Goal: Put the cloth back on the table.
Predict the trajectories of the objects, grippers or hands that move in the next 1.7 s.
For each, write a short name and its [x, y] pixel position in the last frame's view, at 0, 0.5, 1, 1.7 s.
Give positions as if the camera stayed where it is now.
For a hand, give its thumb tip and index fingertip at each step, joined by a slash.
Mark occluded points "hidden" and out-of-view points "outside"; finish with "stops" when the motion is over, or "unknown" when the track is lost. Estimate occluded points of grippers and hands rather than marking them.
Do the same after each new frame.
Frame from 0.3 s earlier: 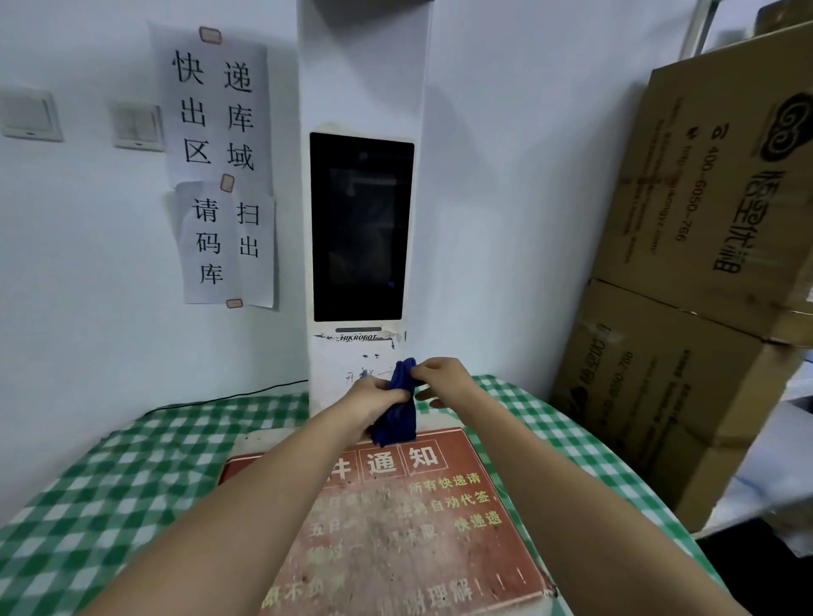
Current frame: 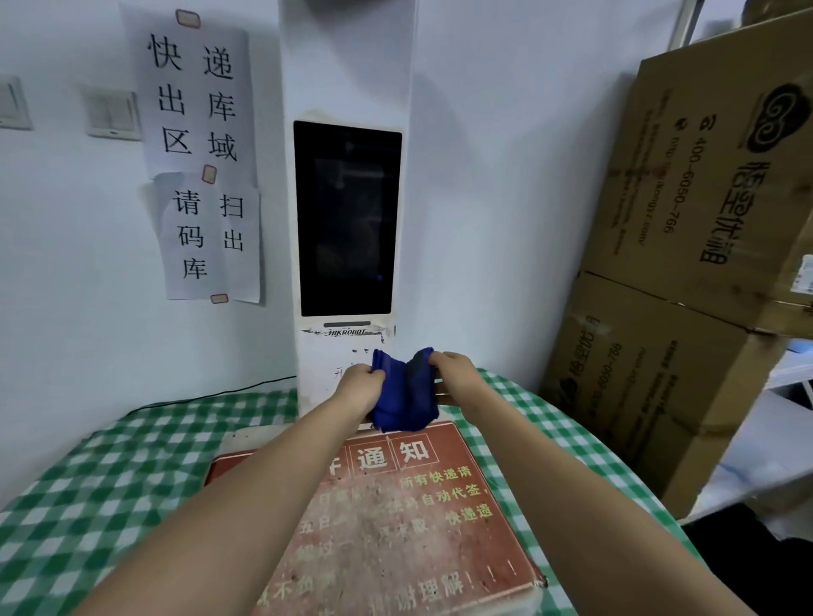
blue cloth: [404, 392] [464, 404] [499, 427] [491, 442]
left hand: [377, 377]/[385, 381] [435, 392]/[448, 390] [481, 420]/[489, 411] [493, 433]/[476, 438]
right hand: [432, 361]/[422, 368] [475, 393]/[476, 388] [508, 418]/[505, 411] [504, 433]/[500, 427]

